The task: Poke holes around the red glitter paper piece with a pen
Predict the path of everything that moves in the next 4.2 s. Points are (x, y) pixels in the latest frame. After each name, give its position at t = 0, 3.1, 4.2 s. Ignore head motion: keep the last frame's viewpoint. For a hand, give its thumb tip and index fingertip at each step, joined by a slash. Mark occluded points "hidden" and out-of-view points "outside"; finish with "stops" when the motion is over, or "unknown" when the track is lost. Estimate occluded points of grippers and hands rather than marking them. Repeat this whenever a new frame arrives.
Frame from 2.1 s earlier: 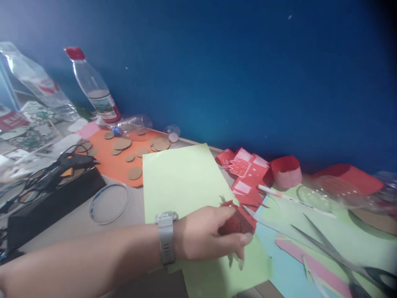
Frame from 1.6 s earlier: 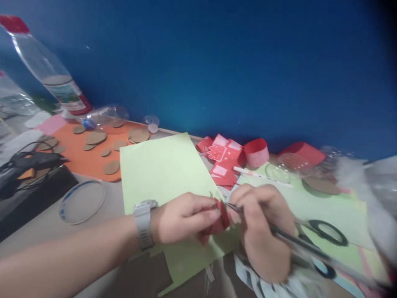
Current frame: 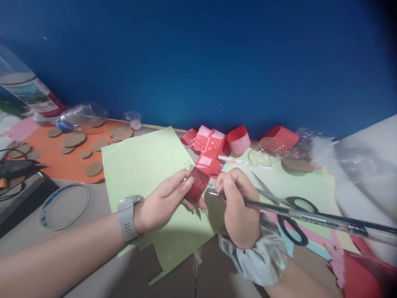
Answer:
red patterned paper piece: (197, 185) (194, 187) (198, 194)
clear pen with black grip: (298, 215) hidden (266, 190)
left hand: (198, 177)/(202, 190) (204, 198)/(199, 193) (202, 208)/(204, 203)

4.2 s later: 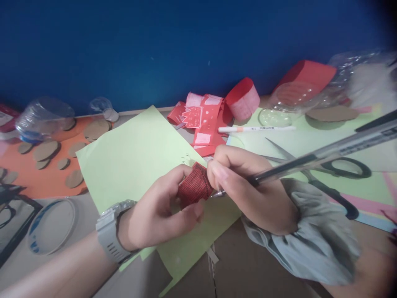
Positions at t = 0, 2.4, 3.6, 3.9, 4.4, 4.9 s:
red patterned paper piece: (195, 185) (182, 176) (204, 195) (204, 204) (204, 193) (202, 193)
clear pen with black grip: (301, 164) hidden (344, 166) (337, 163) (350, 159) (358, 164)
left hand: (203, 203)/(205, 196) (184, 188)/(197, 183) (199, 183)/(203, 208) (204, 190)/(198, 210) (199, 185)/(201, 201) (201, 192)/(198, 204)

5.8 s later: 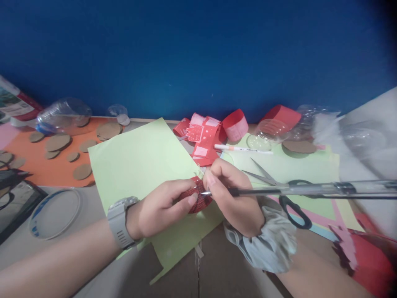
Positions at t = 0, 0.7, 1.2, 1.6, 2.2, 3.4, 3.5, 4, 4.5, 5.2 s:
clear pen with black grip: (298, 190) (292, 194) (292, 189) (292, 192) (292, 190) (292, 190) (293, 191) (292, 187) (286, 183) (281, 185)
left hand: (199, 194)/(190, 208) (196, 193)/(189, 208) (198, 196)/(190, 212) (199, 195)/(192, 212) (199, 195)/(197, 211) (198, 196)/(188, 213) stops

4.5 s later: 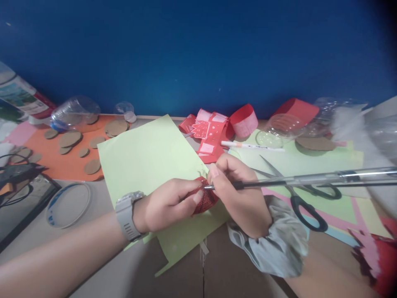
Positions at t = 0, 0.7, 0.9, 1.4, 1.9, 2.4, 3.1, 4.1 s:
red patterned paper piece: (205, 197) (205, 197) (205, 197) (206, 197) (205, 196) (205, 196) (204, 196) (202, 186)
clear pen with black grip: (300, 180) (294, 182) (292, 182) (286, 184) (282, 183) (281, 182) (280, 182) (296, 187)
left hand: (203, 193)/(196, 209) (204, 194)/(193, 209) (204, 194)/(193, 209) (204, 192)/(193, 209) (204, 192)/(193, 208) (204, 193)/(195, 210) (204, 192)/(194, 209) (206, 191)/(204, 204)
right hand: (211, 167)/(223, 185) (211, 167)/(222, 186) (209, 166)/(221, 184) (209, 166)/(221, 183) (209, 167)/(221, 183) (210, 166)/(223, 184) (209, 167)/(222, 185) (231, 163)/(236, 188)

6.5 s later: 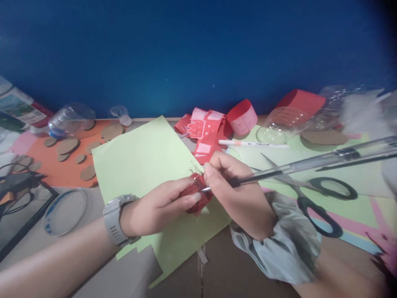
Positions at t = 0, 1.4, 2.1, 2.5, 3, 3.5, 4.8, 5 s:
clear pen with black grip: (299, 166) (299, 165) (301, 164) (305, 165) (304, 165) (301, 163) (310, 164) (309, 164)

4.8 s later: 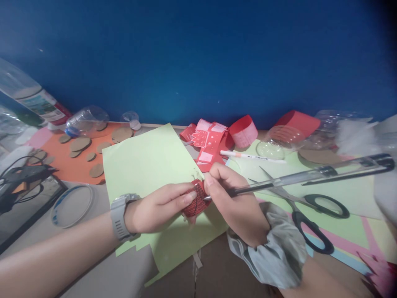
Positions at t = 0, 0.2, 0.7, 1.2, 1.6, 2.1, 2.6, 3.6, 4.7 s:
clear pen with black grip: (298, 179) (297, 179) (296, 180) (293, 178) (292, 180) (290, 181) (288, 180) (285, 179) (288, 177)
left hand: (200, 194)/(196, 217) (199, 193)/(196, 215) (199, 193)/(197, 216) (198, 194)/(196, 215) (197, 193)/(196, 216) (198, 194)/(195, 215) (199, 193)/(196, 214) (198, 202)/(196, 214) (199, 203)/(196, 217)

